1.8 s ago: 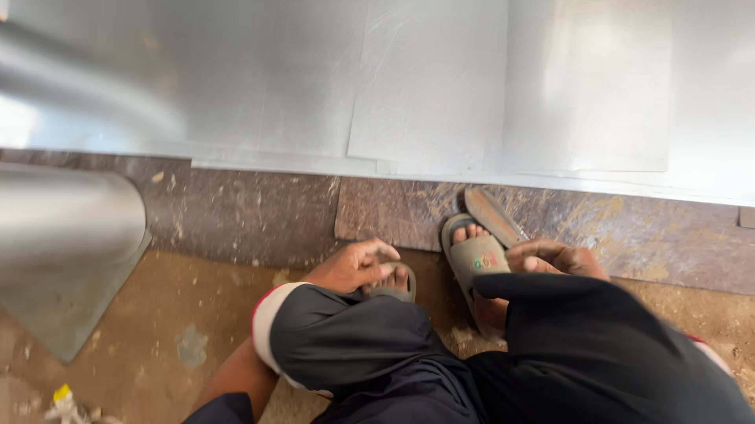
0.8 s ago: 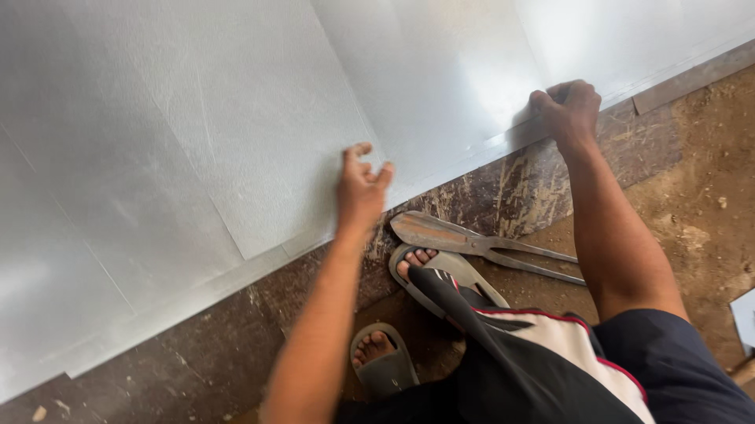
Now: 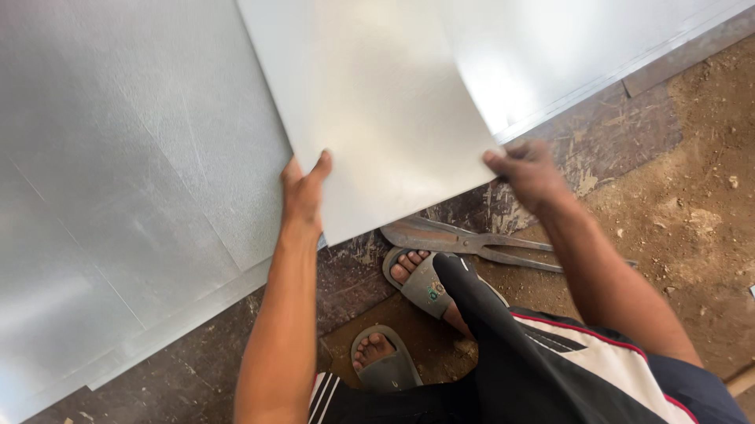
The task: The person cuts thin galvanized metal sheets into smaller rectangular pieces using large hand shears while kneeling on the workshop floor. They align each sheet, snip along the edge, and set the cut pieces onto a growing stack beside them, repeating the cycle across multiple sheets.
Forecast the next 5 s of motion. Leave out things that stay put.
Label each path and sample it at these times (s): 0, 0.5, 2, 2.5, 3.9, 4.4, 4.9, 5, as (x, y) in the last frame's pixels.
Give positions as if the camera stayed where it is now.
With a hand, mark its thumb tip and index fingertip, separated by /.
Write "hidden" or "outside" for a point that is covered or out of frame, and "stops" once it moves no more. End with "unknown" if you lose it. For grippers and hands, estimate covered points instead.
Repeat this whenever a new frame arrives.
large metal hand shears: (474, 243) (474, 243) (474, 243) (474, 243) (483, 230) (473, 208) (469, 219) (467, 223)
narrow rectangular galvanized sheet: (372, 112) (160, 170) (82, 242) stops
large galvanized metal sheet: (531, 53) (531, 53) (333, 121) (356, 135) (318, 118) (343, 85) (335, 92) (340, 104)
left hand: (332, 150)/(319, 136) (176, 286)/(170, 300) (6, 191)/(46, 179) (148, 295)/(160, 292) (88, 249)/(93, 225) (254, 241)/(275, 223) (343, 170)/(357, 163) (352, 174)/(367, 167)
right hand: (486, 156)/(483, 168) (373, 211)/(387, 218) (542, 104)/(506, 101) (487, 141)/(484, 162) (571, 286)/(566, 273) (571, 314)/(577, 301) (554, 305)/(543, 287) (548, 303)/(540, 287)

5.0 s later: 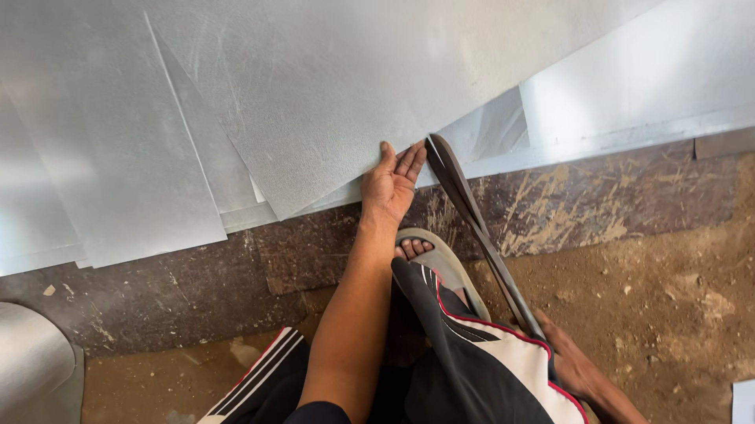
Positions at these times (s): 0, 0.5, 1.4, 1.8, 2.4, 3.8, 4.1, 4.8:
large metal hand shears: (479, 231) (456, 205) (445, 191) (427, 170) (410, 144) (372, 87) (381, 89) (415, 159)
large galvanized metal sheet: (395, 71) (389, 72) (400, 42) (392, 45) (401, 30) (404, 12) (400, 5) (458, 76)
left hand: (384, 146)/(401, 144) (382, 149)/(402, 146) (378, 148)/(396, 144) (373, 150)/(390, 148) (371, 154)/(386, 152) (372, 161)/(385, 171) (374, 170)/(373, 138) (383, 254)/(411, 226)
right hand: (531, 334)/(529, 316) (496, 311)/(502, 300) (486, 293)/(496, 297) (468, 275)/(478, 283) (445, 246)/(460, 263) (403, 188)/(420, 208) (419, 203)/(427, 207) (461, 264)/(475, 286)

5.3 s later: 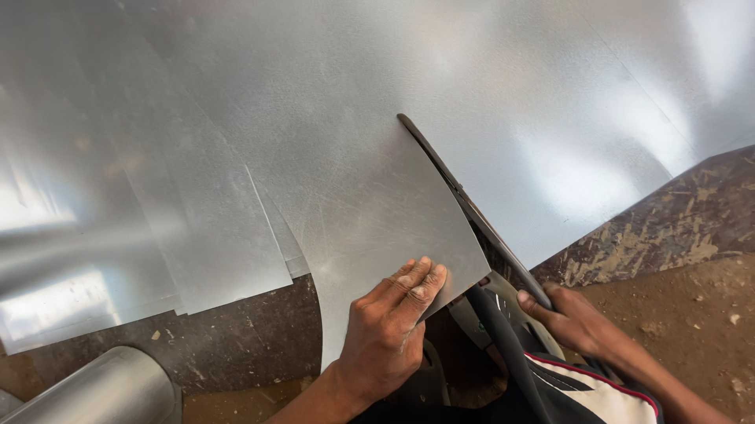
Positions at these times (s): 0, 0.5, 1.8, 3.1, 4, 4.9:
large metal hand shears: (464, 198) (444, 183) (400, 133) (371, 100) (466, 197) (439, 182)
large galvanized metal sheet: (495, 118) (491, 117) (513, 119) stops
long flexible galvanized strip: (377, 230) (362, 227) (336, 211) (230, 198) (256, 286) (266, 297)
left hand: (419, 306)/(444, 270) (400, 313)/(423, 277) (378, 333)/(387, 304) (145, 286)/(77, 278) (393, 217)/(378, 208) (387, 245)/(367, 256)
right hand: (520, 294)/(541, 315) (494, 274)/(511, 289) (446, 218)/(465, 234) (439, 196)/(448, 207) (545, 303)/(556, 304) (513, 281)/(529, 296)

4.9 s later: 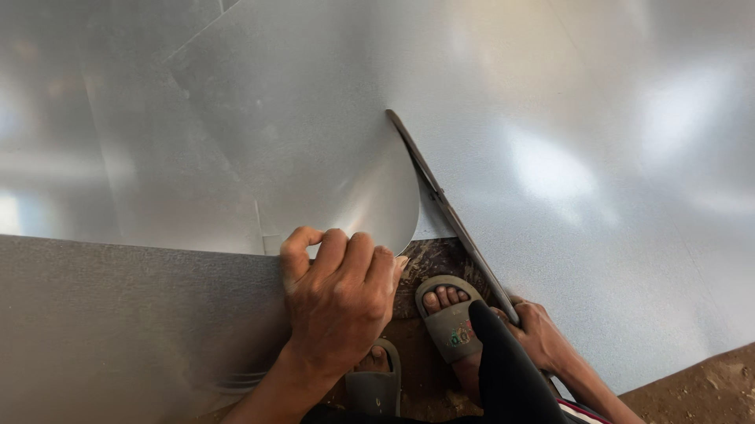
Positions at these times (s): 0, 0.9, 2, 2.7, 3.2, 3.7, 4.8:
large metal hand shears: (440, 196) (407, 147) (438, 187) (413, 173) (395, 148) (392, 143) (361, 106)
long flexible galvanized strip: (260, 289) (239, 313) (260, 306) (259, 310) (247, 301) (218, 312) (219, 277)
left hand: (405, 257)/(382, 265) (397, 272)/(382, 289) (401, 264)/(406, 233) (380, 261)/(367, 260) (382, 279)/(368, 273) (365, 281)/(349, 279) (317, 282)/(298, 282)
right hand: (492, 310)/(501, 326) (462, 259)/(470, 262) (514, 305)/(523, 319) (476, 282)/(486, 299) (456, 267)/(470, 286) (449, 256)/(461, 270) (406, 213)/(423, 230)

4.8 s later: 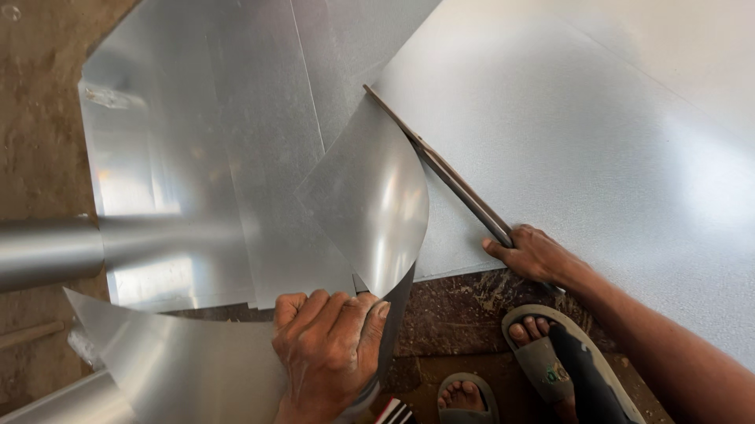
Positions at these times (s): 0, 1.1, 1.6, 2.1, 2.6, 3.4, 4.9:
large metal hand shears: (425, 150) (451, 166) (454, 169) (422, 225) (410, 235) (410, 235) (446, 266)
large galvanized metal sheet: (602, 153) (602, 153) (602, 153) (602, 153) (708, 221) outside (433, 168)
long flexible galvanized strip: (313, 300) (253, 184) (267, 209) (282, 202) (286, 236) stops
left hand: (387, 302)/(372, 303) (290, 215)/(274, 191) (310, 156)/(285, 124) (331, 230)/(309, 208) (525, 256)/(514, 242) (600, 256)/(599, 256) (377, 257)/(373, 251)
right hand: (483, 241)/(506, 257) (530, 256)/(566, 257) (536, 267)/(570, 266) (518, 332)/(550, 336) outside outside (496, 322)/(523, 307)

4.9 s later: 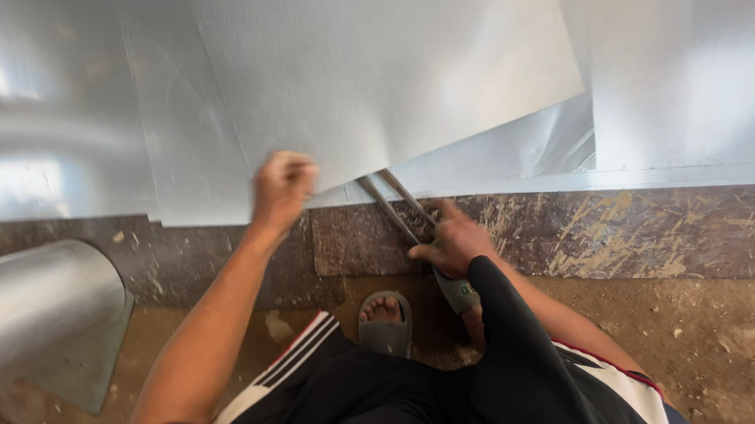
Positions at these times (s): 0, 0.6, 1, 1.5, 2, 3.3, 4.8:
large metal hand shears: (383, 191) (393, 184) (495, 202) (510, 227) (497, 216) (491, 211) (460, 158)
large galvanized metal sheet: (395, 77) (393, 81) (394, 88) (410, 94) (414, 91) (409, 61) (406, 13)
left hand: (315, 173)/(310, 168) (349, 170)/(356, 176) (387, 148)/(403, 147) (429, 159)/(442, 160) (434, 159)/(446, 161) (432, 159)/(441, 158) (424, 160)/(436, 161)
right hand: (420, 246)/(444, 235) (445, 246)/(452, 234) (568, 330)/(569, 328) (556, 347)/(549, 331) (534, 337)/(537, 311) (537, 332)/(535, 321) (490, 264)/(501, 276)

